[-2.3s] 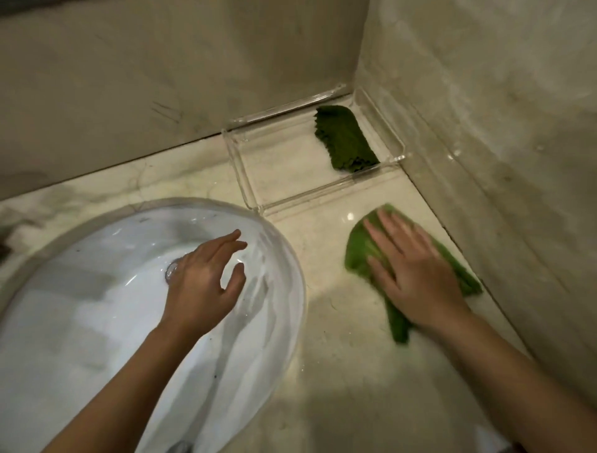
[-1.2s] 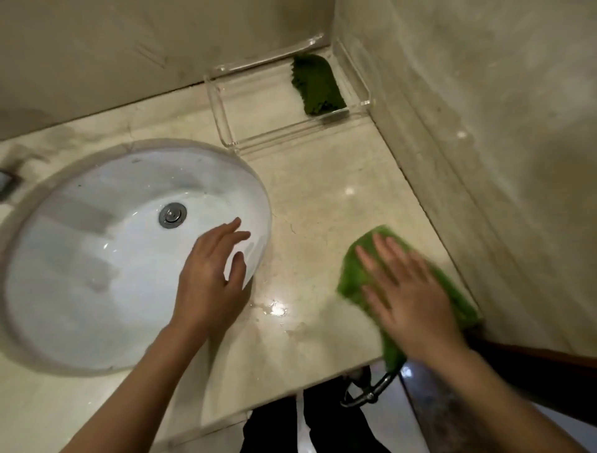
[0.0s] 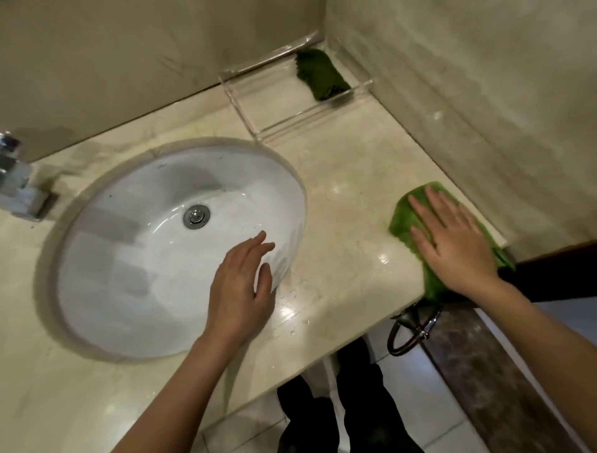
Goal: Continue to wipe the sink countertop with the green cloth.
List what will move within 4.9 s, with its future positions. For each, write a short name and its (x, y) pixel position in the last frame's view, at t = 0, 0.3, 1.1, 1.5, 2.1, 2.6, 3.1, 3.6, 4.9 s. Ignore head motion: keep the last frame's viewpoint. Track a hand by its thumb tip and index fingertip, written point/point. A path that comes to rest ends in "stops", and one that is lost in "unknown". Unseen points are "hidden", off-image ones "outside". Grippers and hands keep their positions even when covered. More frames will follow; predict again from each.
light green cloth: (438, 234) (401, 226) (169, 87) (165, 110) (161, 112) (149, 120) (68, 146) (35, 137) (79, 151)
left hand: (265, 266)/(273, 246) (215, 253)/(224, 235) (122, 165)/(102, 154) (112, 155)/(99, 150) (115, 157)/(101, 154) (104, 245)/(97, 231) outside outside outside
right hand: (412, 226)/(413, 196) (402, 209)/(397, 194) (184, 60)/(176, 66) (170, 126)/(181, 110) (165, 129)/(181, 114) (149, 134)/(169, 117) (85, 172)/(88, 158) (63, 179)/(62, 173) (113, 138)/(121, 150)

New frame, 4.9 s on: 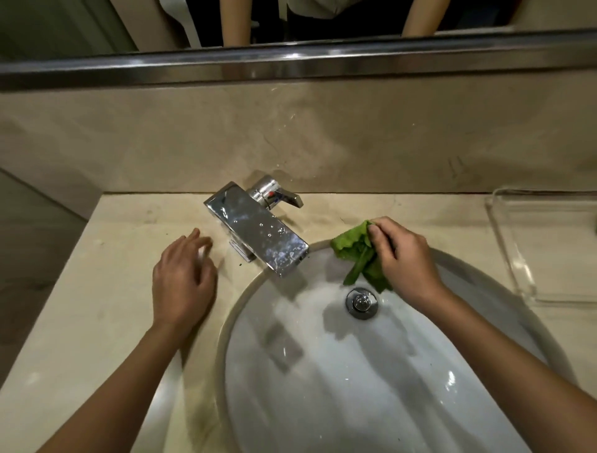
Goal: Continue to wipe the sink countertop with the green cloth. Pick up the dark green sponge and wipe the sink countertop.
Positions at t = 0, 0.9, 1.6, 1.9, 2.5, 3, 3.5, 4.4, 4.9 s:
light green cloth: (361, 254) (556, 321) outside outside outside hidden hidden hidden hidden
dark green sponge: outside outside (574, 242) (566, 241) (526, 246) (310, 313) (216, 238) (230, 245) (211, 220)
left hand: (208, 260)/(209, 242) (406, 290)/(415, 279) (459, 232)/(458, 216) (453, 239)/(456, 223) (457, 278)/(454, 248) (190, 358)/(188, 323) (109, 262)/(104, 233) (105, 241)/(108, 217) (101, 240)/(105, 215)
right hand: (369, 226)/(368, 241) (501, 314)/(502, 278) outside outside outside (292, 340)/(262, 322) (174, 252)/(156, 227) (168, 249)/(152, 226) (153, 222)/(139, 202)

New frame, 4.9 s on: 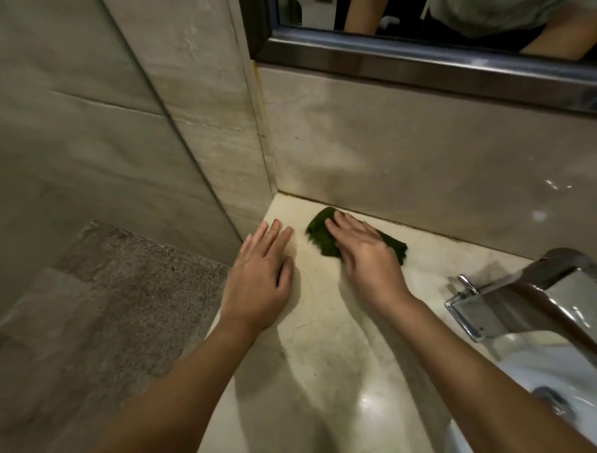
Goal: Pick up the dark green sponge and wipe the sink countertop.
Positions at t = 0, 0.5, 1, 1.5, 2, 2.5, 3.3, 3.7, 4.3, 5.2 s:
dark green sponge: (350, 238) (330, 284) (339, 291) (305, 268) (301, 220) (278, 239) (352, 312) (392, 265) (376, 269) (285, 291)
left hand: (290, 255)/(289, 223) (282, 258)/(287, 223) (269, 264)/(271, 227) (263, 279)/(250, 238) (264, 277)/(242, 238) (264, 278)/(243, 239) (261, 276)/(244, 239) (261, 278)/(245, 240) (263, 278)/(246, 242) (235, 351)/(213, 297)
right hand: (340, 245)/(328, 218) (329, 306)/(310, 272) (336, 303)/(319, 272) (304, 283)/(288, 257) (300, 228)/(289, 206) (281, 250)/(264, 227) (348, 326)/(330, 298) (389, 280)/(380, 248) (373, 275)/(363, 248) (273, 281)/(263, 252)

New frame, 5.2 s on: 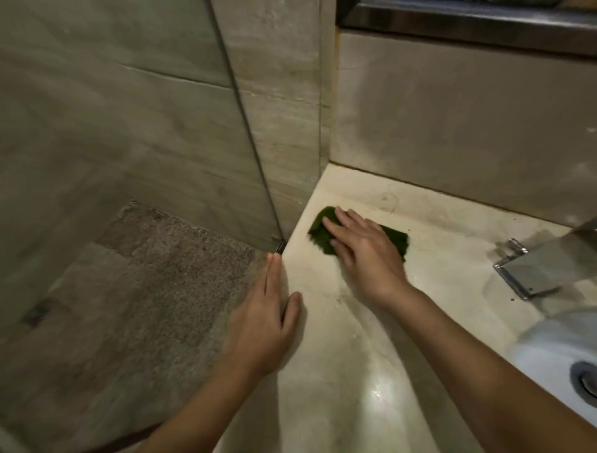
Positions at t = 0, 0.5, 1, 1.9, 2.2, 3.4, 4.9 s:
dark green sponge: (352, 235) (327, 264) (379, 298) (449, 278) (463, 287) (458, 315) (394, 431)
left hand: (299, 291)/(276, 246) (300, 290)/(275, 248) (300, 288)/(274, 248) (317, 284)/(302, 243) (367, 266)/(363, 230) (369, 266)/(366, 230) (297, 351)/(293, 304)
right hand: (330, 237)/(321, 211) (320, 280)/(300, 249) (376, 317)/(351, 286) (433, 291)/(419, 257) (452, 299)/(440, 265) (443, 326)/(429, 293) (411, 444)/(374, 407)

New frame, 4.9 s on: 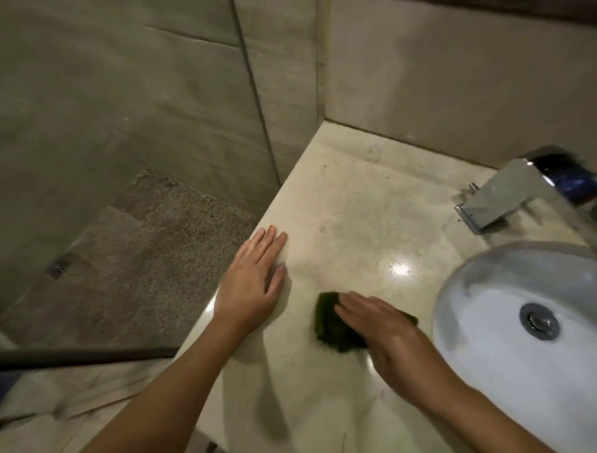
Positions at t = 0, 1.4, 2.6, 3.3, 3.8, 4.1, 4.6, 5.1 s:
dark green sponge: (354, 322) (286, 293) (274, 257) (286, 292) (246, 344) (305, 384) (251, 425) (286, 443)
left hand: (283, 262)/(283, 229) (249, 280)/(247, 242) (204, 318)/(210, 292) (199, 312)/(207, 295) (199, 314)/(207, 306) (173, 322)/(182, 299) (127, 415)/(128, 389) (128, 404)/(130, 376)
right hand: (367, 333)/(341, 304) (289, 300)/(267, 275) (277, 269)/(260, 242) (288, 306)/(268, 277) (251, 359)/(223, 333) (313, 399)/(277, 373) (259, 432)/(224, 422) (292, 448)/(259, 433)

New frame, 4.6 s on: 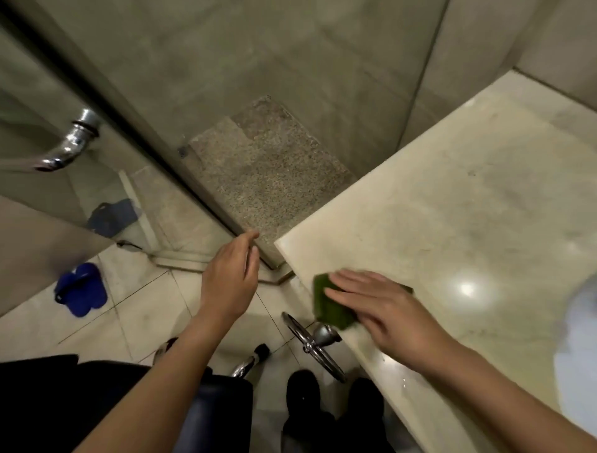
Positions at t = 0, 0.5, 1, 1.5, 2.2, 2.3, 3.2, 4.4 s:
dark green sponge: (350, 299) (381, 322) (440, 291) (498, 254) (542, 270) (580, 223) (467, 400) outside
left hand: (254, 247)/(257, 232) (260, 239)/(264, 221) (343, 239)/(350, 221) (416, 230)/(427, 213) (450, 217)/(461, 198) (448, 217)/(459, 198) (411, 265)/(429, 243) (412, 270)/(433, 244)
right hand: (354, 307)/(329, 286) (385, 328)/(358, 305) (444, 298)/(427, 269) (501, 268)/(489, 238) (557, 288)/(541, 253) (592, 243)/(585, 210) (464, 418)/(466, 373) outside/(466, 429)

